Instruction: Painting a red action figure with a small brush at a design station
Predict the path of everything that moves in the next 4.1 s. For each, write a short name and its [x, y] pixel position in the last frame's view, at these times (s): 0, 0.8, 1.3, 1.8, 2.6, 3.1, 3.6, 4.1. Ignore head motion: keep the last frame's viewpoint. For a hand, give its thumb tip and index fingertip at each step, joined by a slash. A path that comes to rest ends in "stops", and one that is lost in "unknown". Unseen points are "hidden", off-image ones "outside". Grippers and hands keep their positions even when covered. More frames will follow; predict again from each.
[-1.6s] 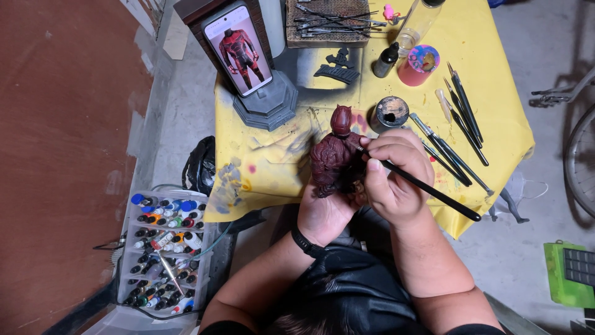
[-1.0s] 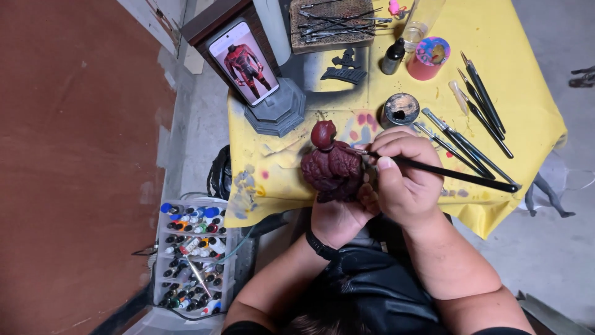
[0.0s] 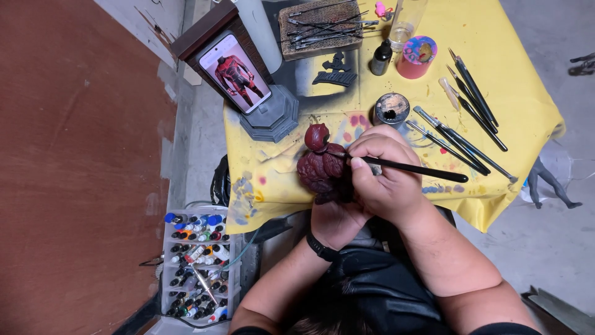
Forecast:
dark red action figure: [324, 168] [331, 167] [339, 157] [338, 140] [343, 144] [351, 157] [338, 131] [333, 118]
long black paintbrush: [398, 166] [428, 160] [488, 168] [436, 178] [409, 143] [410, 142] [408, 125] [395, 111]
left hand: [327, 171]/[354, 163] [337, 180]/[344, 179] [306, 180]/[326, 153] [324, 184]/[302, 158] [348, 186]/[305, 182] [342, 196]/[309, 208] [332, 167]/[295, 152] [335, 153]/[304, 131]
right hand: [353, 152]/[355, 153] [389, 146]/[386, 145] [457, 152]/[458, 149] [404, 157]/[418, 142] [373, 139]/[393, 115] [365, 140]/[386, 112] [370, 127]/[396, 104] [362, 114]/[378, 94]

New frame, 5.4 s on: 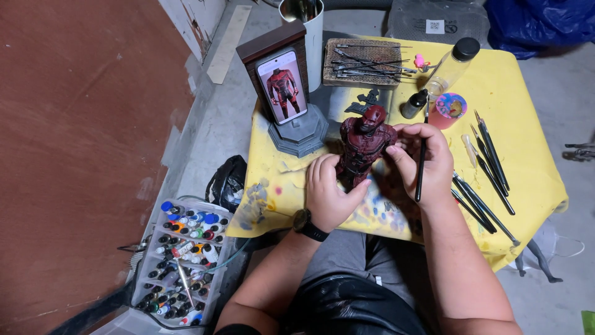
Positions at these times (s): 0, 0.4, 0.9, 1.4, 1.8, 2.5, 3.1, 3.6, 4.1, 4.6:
dark red action figure: [365, 145] [365, 147] [366, 148] [367, 152] [365, 153] [361, 154] [364, 156] [363, 154] [366, 155] [367, 158]
long black paintbrush: [423, 149] [424, 151] [424, 159] [425, 164] [423, 164] [481, 179] [477, 176] [475, 183] [447, 181] [440, 186]
left hand: [367, 180]/[339, 161] [365, 178]/[338, 158] [364, 178]/[338, 155] [366, 178]/[340, 156] [365, 178]/[341, 156] [358, 179]/[339, 153] [355, 183]/[340, 156] [356, 184]/[340, 157] [356, 187]/[342, 162] [357, 189]/[341, 163]
right hand: [386, 146]/[406, 130] [386, 150]/[408, 132] [387, 155]/[409, 140] [389, 160]/[411, 146] [387, 162]/[409, 148] [453, 165]/[460, 159] [450, 164]/[446, 163] [440, 171]/[440, 168] [417, 164]/[419, 164] [406, 163]/[408, 166]

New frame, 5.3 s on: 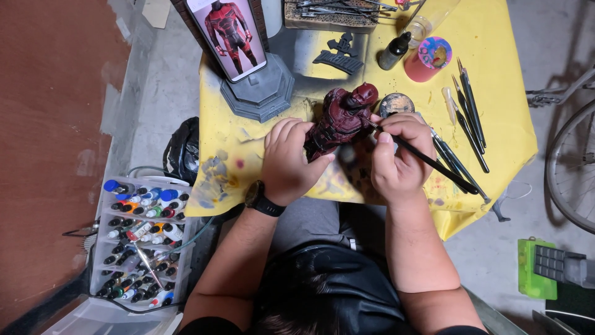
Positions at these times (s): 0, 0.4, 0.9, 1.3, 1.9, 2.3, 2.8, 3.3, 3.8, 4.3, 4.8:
long black paintbrush: [421, 156] [422, 157] [420, 156] [420, 156] [423, 158] [420, 157] [420, 156] [420, 157] [420, 157] [421, 156] [466, 153]
right hand: [384, 127]/[386, 132] [386, 128]/[388, 131] [383, 129]/[385, 132] [386, 128]/[387, 131] [389, 128]/[390, 131] [386, 129]/[388, 132] [385, 129]/[387, 132] [385, 130]/[386, 133] [383, 130]/[384, 132] [384, 129]/[386, 131] [435, 129]/[435, 131]

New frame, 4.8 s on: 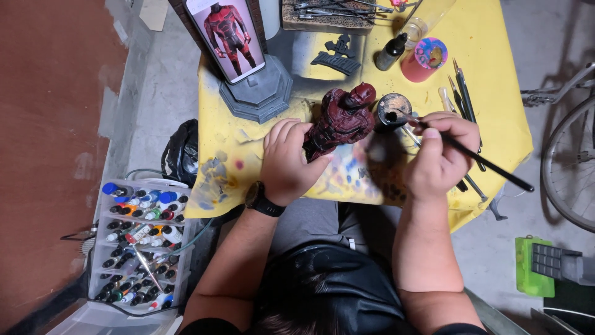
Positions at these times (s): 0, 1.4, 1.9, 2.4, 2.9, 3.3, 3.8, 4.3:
long black paintbrush: [463, 151] [436, 146] [430, 145] [424, 149] [416, 152] [416, 153] [418, 152] [415, 157]
right hand: [432, 128]/[432, 130] [396, 128]/[393, 129] [390, 126]/[387, 127] [388, 126]/[386, 128] [382, 128]/[382, 127] [380, 131]/[380, 130] stops

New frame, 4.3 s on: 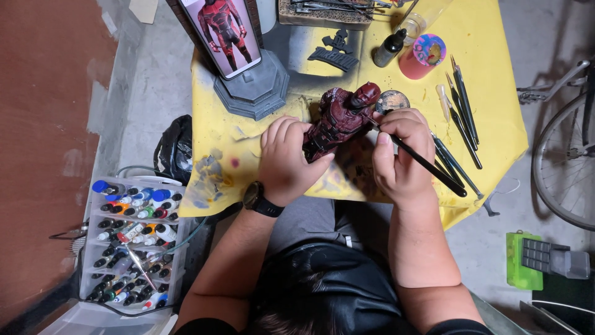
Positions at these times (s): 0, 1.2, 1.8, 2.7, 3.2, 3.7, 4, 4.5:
dark red action figure: [340, 121] [340, 121] [340, 123] [326, 159] stops
long black paintbrush: [416, 156] [429, 148] [451, 133] [445, 188] [429, 194] [419, 196] stops
left hand: [328, 155]/[309, 130] [324, 154]/[307, 131] [326, 156]/[311, 128] [295, 177]/[302, 147] stops
right hand: [385, 132]/[385, 130] [394, 125]/[390, 127] [420, 123]/[416, 124] [402, 189]/[402, 183] [388, 185]/[387, 182] [381, 182]/[378, 181] stops

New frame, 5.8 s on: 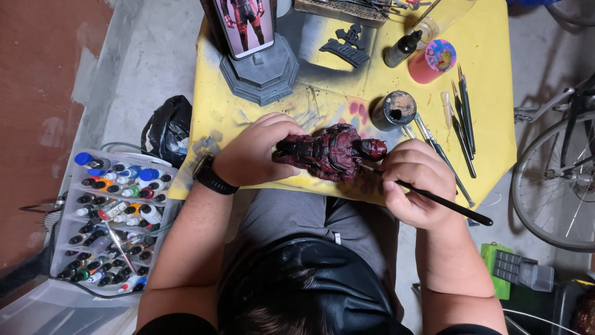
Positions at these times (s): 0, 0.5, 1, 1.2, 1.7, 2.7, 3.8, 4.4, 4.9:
long black paintbrush: [425, 193] [425, 191] [427, 189] [425, 188] [424, 189] [425, 189] [426, 191] [431, 192] [457, 139]
right hand: [384, 178]/[384, 178] [385, 175]/[384, 176] [386, 174]/[384, 175] [383, 173]/[383, 176] [385, 173]/[384, 176] [382, 174]/[382, 176] [387, 173]/[386, 175] [390, 173]/[390, 175] [436, 127]/[438, 127]

